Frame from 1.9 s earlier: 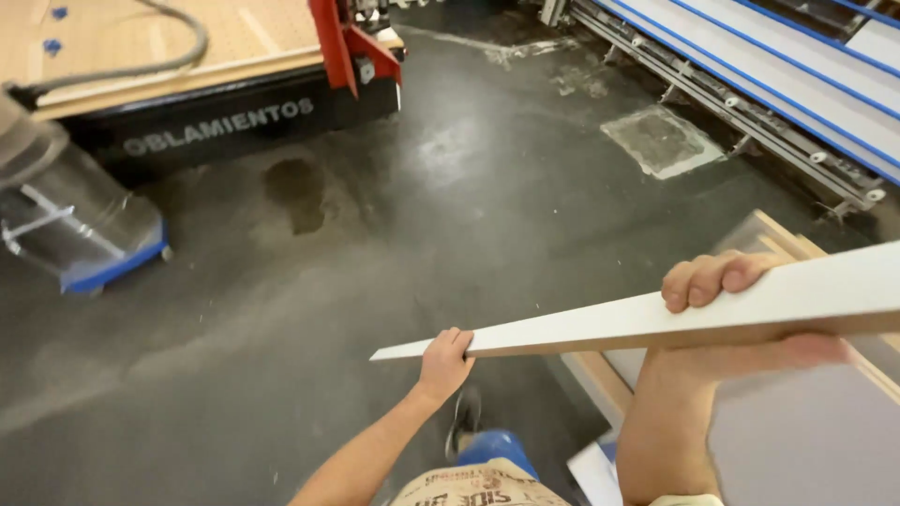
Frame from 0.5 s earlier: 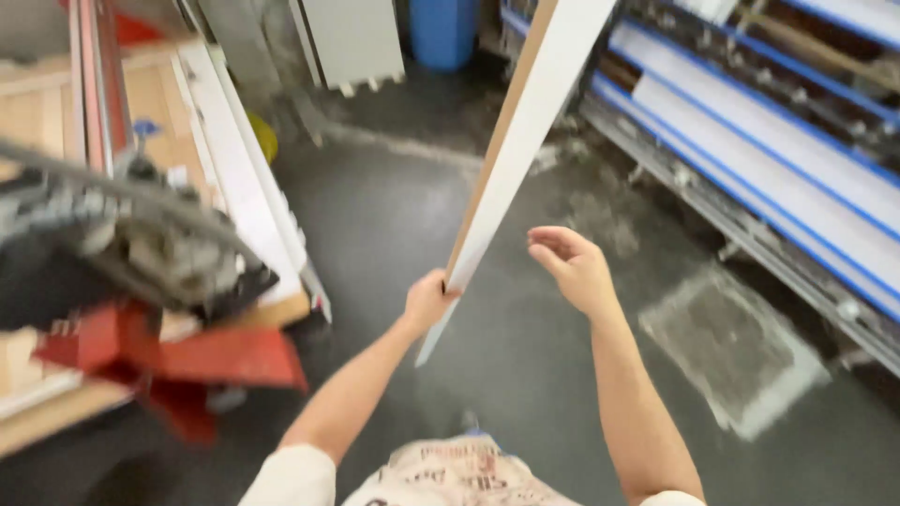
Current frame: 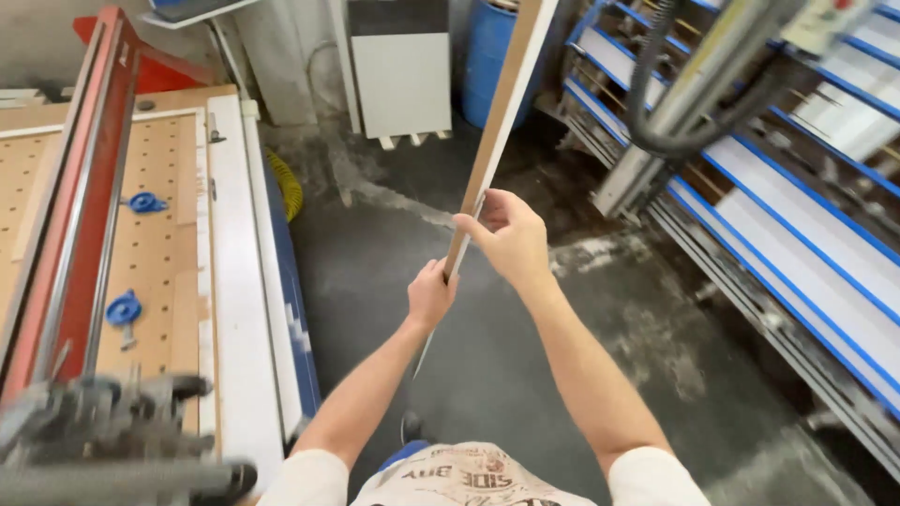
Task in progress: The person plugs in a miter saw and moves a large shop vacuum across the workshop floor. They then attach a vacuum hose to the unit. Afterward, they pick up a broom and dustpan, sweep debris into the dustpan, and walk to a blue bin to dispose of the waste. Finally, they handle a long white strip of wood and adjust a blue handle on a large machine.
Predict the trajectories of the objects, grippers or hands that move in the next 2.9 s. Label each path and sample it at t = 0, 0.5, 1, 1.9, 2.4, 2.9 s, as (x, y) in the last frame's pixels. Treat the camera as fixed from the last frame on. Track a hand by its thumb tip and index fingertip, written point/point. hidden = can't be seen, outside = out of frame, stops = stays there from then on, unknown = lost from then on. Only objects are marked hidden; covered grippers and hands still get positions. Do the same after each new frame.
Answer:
long white wood strip: (482, 176) (418, 56) outside outside outside outside
left hand: (455, 276)/(450, 266) (401, 129)/(395, 104) (360, 34)/(358, 25) outside outside (324, 27)/(316, 36)
right hand: (451, 219)/(483, 198) (413, 27)/(422, 24) outside outside outside (364, 18)/(360, 22)

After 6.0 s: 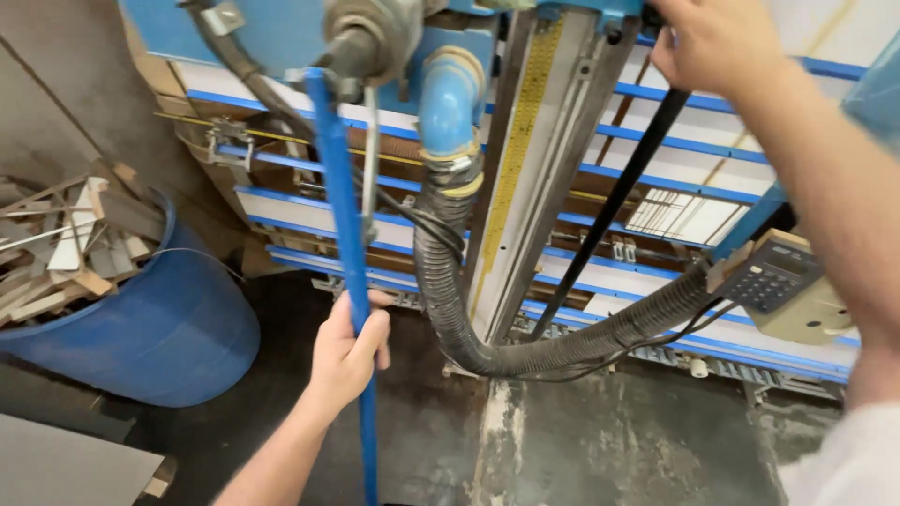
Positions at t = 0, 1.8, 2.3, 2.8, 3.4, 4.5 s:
blue lever handle with black grip: (359, 288) (743, 402) (599, 430) (260, 496) outside outside
blue panel saw head with grey motor: (373, 35) (351, 118) (420, 214) (306, 240) (289, 255) (356, 311)
left hand: (380, 310)/(388, 304) (272, 159)/(298, 174) (313, 216)/(323, 235) (325, 268)/(327, 292) (346, 217)/(328, 233) (367, 225)/(368, 249)

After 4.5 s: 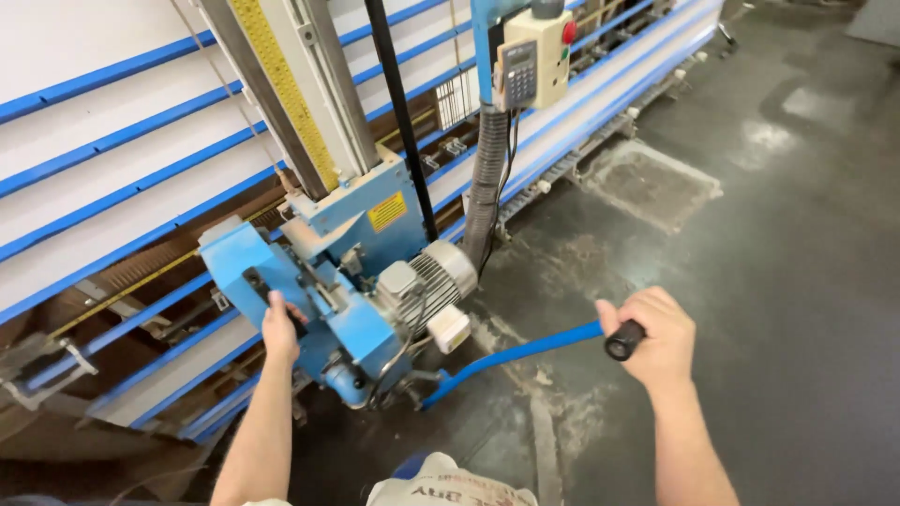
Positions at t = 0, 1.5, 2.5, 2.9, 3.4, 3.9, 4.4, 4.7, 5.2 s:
blue lever handle with black grip: (523, 350) (579, 306) (606, 286) (618, 277) (654, 241) (661, 224) (661, 219) (663, 219) (683, 218)
blue panel saw head with grey motor: (359, 309) (404, 226) (479, 125) (505, 116) (592, 69) (599, 61) (601, 61) (603, 57) (613, 50)
left hand: (271, 292)/(291, 309) (351, 257)/(333, 273) (524, 224)/(532, 249) (557, 204)/(557, 235) (602, 192)/(621, 214) (615, 174)/(632, 196) (619, 169)/(632, 192) (625, 167)/(634, 190) (634, 159)/(646, 182)
right hand: (603, 299)/(621, 330) (670, 277)/(694, 283) (671, 194)/(675, 203) (663, 86)/(647, 83) (676, 41)/(658, 26) (682, 33)/(666, 18) (685, 29)/(670, 15) (688, 27)/(675, 13) (697, 23)/(682, 9)

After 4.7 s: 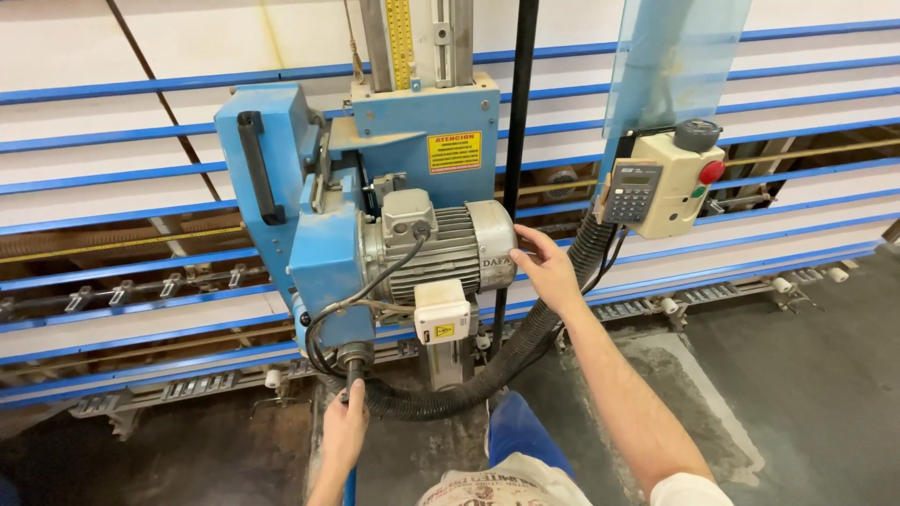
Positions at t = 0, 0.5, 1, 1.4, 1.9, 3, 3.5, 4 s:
blue lever handle with black grip: (350, 481) (348, 500) (367, 493) (382, 471) (428, 389) hidden hidden hidden
blue panel saw head with grey motor: (370, 242) (369, 240) (388, 203) (396, 188) (423, 178) hidden hidden hidden
left hand: (363, 381)/(355, 418) (358, 381)/(353, 419) (370, 347)/(378, 381) (382, 347)/(370, 336) outside/(330, 499) outside outside outside
right hand: (514, 252)/(514, 226) (518, 252)/(518, 227) (437, 398)/(434, 389) (370, 447)/(373, 446) (413, 403)/(436, 385) outside outside outside

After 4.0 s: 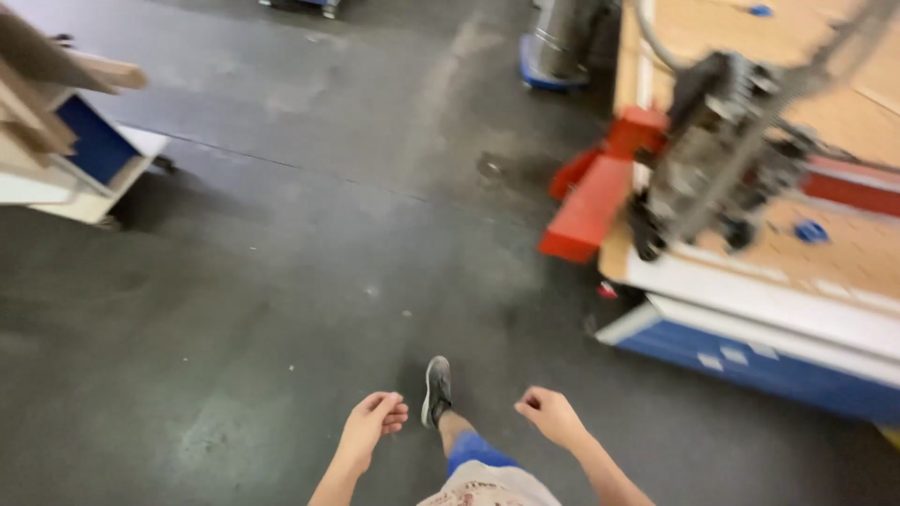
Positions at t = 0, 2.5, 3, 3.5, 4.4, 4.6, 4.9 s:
left hand: (394, 395)/(403, 400) (339, 60)/(340, 63) (373, 118)/(372, 114) (451, 196)/(448, 191) (361, 104)/(371, 115) (325, 82)/(314, 84) (270, 40)/(271, 49)

